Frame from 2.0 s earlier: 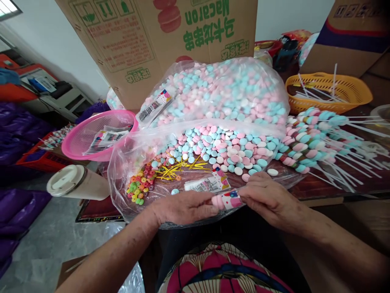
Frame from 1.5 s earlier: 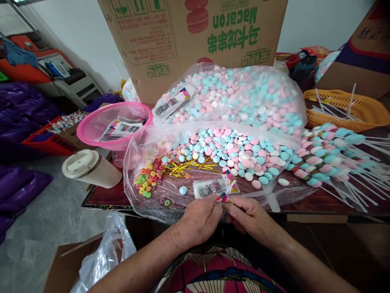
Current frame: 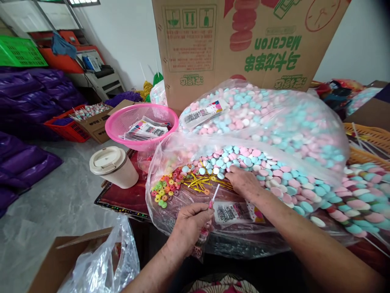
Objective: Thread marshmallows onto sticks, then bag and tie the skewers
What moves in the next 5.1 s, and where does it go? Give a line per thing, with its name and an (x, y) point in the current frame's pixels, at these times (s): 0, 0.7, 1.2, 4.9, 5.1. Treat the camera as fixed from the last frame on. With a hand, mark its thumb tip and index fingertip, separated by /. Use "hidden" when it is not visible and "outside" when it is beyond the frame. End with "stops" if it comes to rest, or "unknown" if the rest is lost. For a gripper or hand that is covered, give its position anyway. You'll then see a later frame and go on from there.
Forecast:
bagged marshmallow skewer: (203, 234) (233, 242) (234, 241) hidden hidden
clear printed candy bag: (238, 212) (238, 212) (238, 212) (259, 204) (259, 204)
gold twist tie: hidden (236, 213) (242, 219) hidden hidden
left hand: (215, 210)/(214, 219) (242, 218)/(240, 226) (245, 222)/(242, 227) unknown
right hand: (233, 177)/(230, 182) (241, 215)/(248, 231) (242, 222)/(240, 224) (287, 223)/(286, 225) (298, 231)/(298, 236)

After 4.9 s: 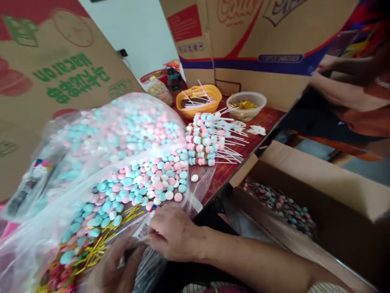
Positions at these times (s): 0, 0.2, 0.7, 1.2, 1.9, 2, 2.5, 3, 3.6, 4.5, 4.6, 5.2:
clear printed candy bag: (145, 228) (141, 229) (161, 225) (166, 222) (135, 236) (133, 236) (149, 238) (149, 250) (160, 249) (118, 286) (126, 277) outside
marshmallow skewer: hidden hidden hidden hidden (174, 195) (165, 207) (171, 221) (163, 238) (153, 255) outside (122, 285) outside
right hand: (144, 241)/(151, 238) (149, 242)/(155, 243) (162, 217)/(168, 218) (181, 173)/(193, 184) (201, 182)/(179, 183) (195, 188)/(171, 194) (194, 199)/(181, 205) (189, 212)/(184, 219) (173, 228)/(180, 235) (113, 267)/(119, 259) (113, 277)/(123, 260) outside

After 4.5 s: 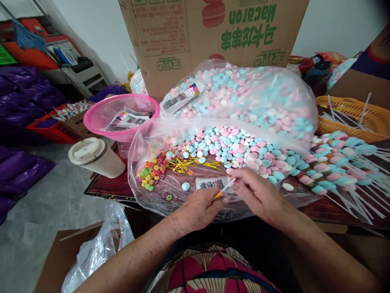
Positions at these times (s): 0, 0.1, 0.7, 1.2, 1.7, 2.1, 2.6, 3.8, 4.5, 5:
clear printed candy bag: (218, 195) (213, 194) (193, 214) (186, 222) (204, 222) (180, 203) (194, 201) (198, 216) (226, 170) (315, 198)
marshmallow skewer: (216, 198) (211, 197) (190, 220) (185, 225) (205, 222) (179, 206) (194, 203) (197, 219) (226, 168) (315, 198)
gold twist tie: hidden hidden hidden hidden hidden hidden (199, 183) (209, 189) (225, 197) hidden
left hand: (227, 199)/(225, 207) (225, 203)/(219, 202) (203, 200)/(206, 209) (205, 208)/(202, 218) (199, 221)/(200, 220) (186, 186)/(188, 193) (202, 180)/(204, 185) (212, 194)/(211, 174) (226, 189)/(232, 204) (242, 195)/(239, 196)
right hand: (235, 185)/(231, 182) (226, 189)/(224, 185) (207, 197)/(214, 210) (207, 209)/(195, 204) (203, 213)/(219, 232) (213, 159)/(213, 166) (206, 187)/(208, 198) (209, 194)/(212, 207) (232, 189)/(232, 203) (292, 206)/(283, 195)

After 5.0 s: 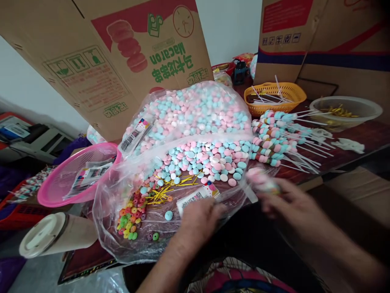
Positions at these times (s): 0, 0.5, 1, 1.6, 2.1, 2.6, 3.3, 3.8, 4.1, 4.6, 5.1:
clear printed candy bag: (197, 197) (201, 195) (204, 193) (214, 185) (212, 185) (212, 187) (216, 190) (206, 184) (213, 189) (211, 191) (214, 201)
marshmallow skewer: hidden hidden hidden hidden hidden hidden hidden hidden hidden (243, 178) (242, 193)
left hand: (215, 203)/(216, 205) (199, 186)/(197, 191) (201, 187)/(201, 183) (212, 198)/(210, 204) (220, 200)/(215, 199) (208, 194)/(210, 205) (210, 198)/(210, 211) (200, 195)/(205, 192) (202, 201)/(211, 198) (201, 202)/(210, 203) (204, 202)/(204, 215)

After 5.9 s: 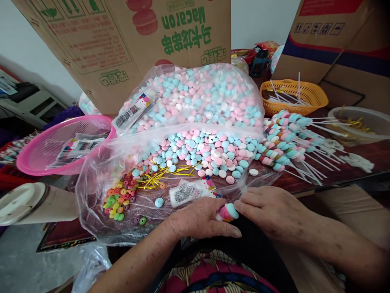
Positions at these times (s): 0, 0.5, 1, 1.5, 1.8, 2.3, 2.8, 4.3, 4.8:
clear printed candy bag: (223, 213) (216, 211) (209, 209) (199, 210) (199, 204) (201, 226) hidden (171, 244) (183, 197)
marshmallow skewer: (228, 212) (216, 212) (205, 211) (197, 213) (197, 206) (199, 227) hidden (169, 249) (183, 197)
gold twist tie: hidden hidden hidden hidden hidden hidden hidden (181, 211) (195, 182)
left hand: (238, 236)/(227, 222) (238, 227)/(233, 202) (214, 225)/(211, 213) (209, 217)/(208, 219) (203, 208)/(204, 217) (205, 235)/(200, 234) unknown
right hand: (248, 206)/(242, 211) (229, 212)/(231, 216) (222, 206)/(225, 215) (203, 208)/(204, 217) (211, 192)/(210, 199) (210, 226)/(213, 235) (193, 167)/(195, 172) (178, 218)/(175, 220) (191, 199)/(190, 207)

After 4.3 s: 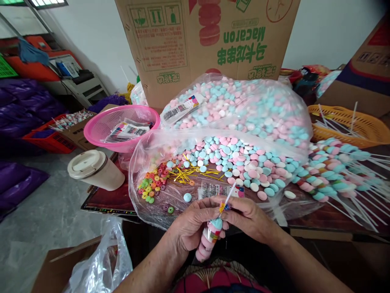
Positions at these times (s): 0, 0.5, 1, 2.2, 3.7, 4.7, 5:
clear printed candy bag: (210, 234) (226, 195) (229, 188) hidden hidden hidden hidden
marshmallow skewer: (208, 238) (226, 195) (229, 188) hidden hidden hidden hidden
clear printed candy bag: (218, 191) (218, 191) (218, 191) (228, 192) (262, 202) (256, 188) (257, 194)
gold twist tie: (222, 208) (242, 184) (220, 213) hidden hidden hidden hidden
left hand: (222, 210)/(220, 207) (215, 190)/(208, 184) (218, 193)/(235, 203) (231, 181)/(228, 185) (256, 206)/(250, 214) (243, 194)/(250, 194) (245, 197)/(250, 197)
right hand: (220, 213)/(214, 214) (237, 198)/(232, 206) (225, 206)/(235, 219) unknown

